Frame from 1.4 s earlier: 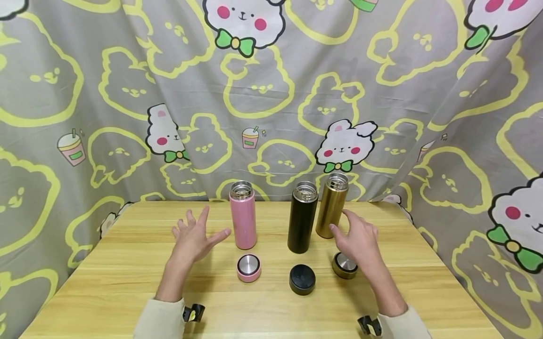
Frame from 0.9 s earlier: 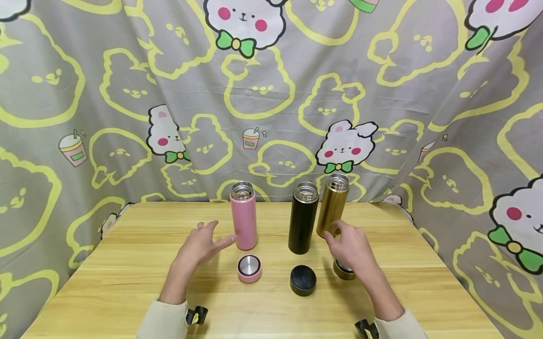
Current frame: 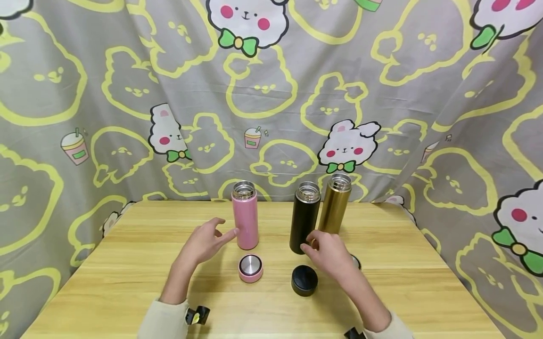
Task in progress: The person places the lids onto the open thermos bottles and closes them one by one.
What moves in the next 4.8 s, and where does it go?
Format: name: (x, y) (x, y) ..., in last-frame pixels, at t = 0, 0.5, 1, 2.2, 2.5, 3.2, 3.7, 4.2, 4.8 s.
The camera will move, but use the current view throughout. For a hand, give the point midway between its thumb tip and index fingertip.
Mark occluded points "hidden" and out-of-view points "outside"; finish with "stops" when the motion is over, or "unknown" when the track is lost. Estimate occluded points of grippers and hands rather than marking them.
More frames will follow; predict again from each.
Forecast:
pink lid with steel top: (250, 268) (250, 268) (250, 268) (248, 267) (249, 268) (251, 260) (257, 252) (262, 253) (267, 252)
left hand: (230, 228) (228, 228) (226, 221) (229, 220) (229, 220) (227, 216) (232, 207) (238, 205) (244, 209)
right hand: (305, 247) (286, 247) (259, 243) (243, 268) (243, 268) (246, 261) (252, 255) (258, 256) (264, 254)

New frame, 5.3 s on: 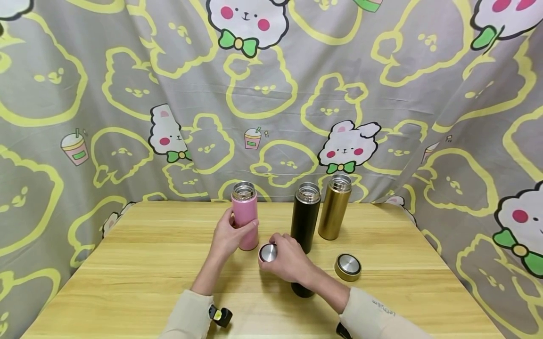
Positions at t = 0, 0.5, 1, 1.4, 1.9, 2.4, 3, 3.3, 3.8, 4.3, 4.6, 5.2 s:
pink thermos bottle: (245, 218) (246, 218) (247, 225) (252, 234) (259, 239) (266, 242) stops
pink lid with steel top: (268, 254) (269, 254) (272, 249) (277, 245) (289, 239) (298, 236) (302, 231) (303, 231) (304, 226) (304, 215) (300, 203) (283, 197)
left hand: (249, 215) (249, 215) (250, 222) (256, 230) (264, 237) (271, 240) stops
right hand: (265, 257) (265, 256) (268, 250) (272, 247) (283, 239) (292, 237) (296, 231) (296, 231) (298, 226) (296, 213) (292, 203) (273, 197)

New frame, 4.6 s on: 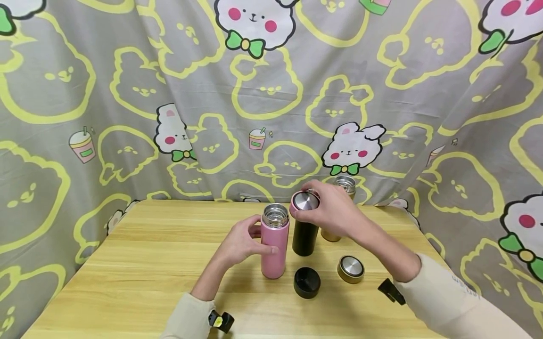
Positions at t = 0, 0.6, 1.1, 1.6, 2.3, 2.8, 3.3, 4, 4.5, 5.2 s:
pink lid with steel top: (305, 203) (288, 198) (278, 202) (276, 207) stops
right hand: (297, 204) (278, 197) (269, 202) (267, 208) (268, 210) (269, 210) (272, 211) (271, 211) (273, 210) (269, 213)

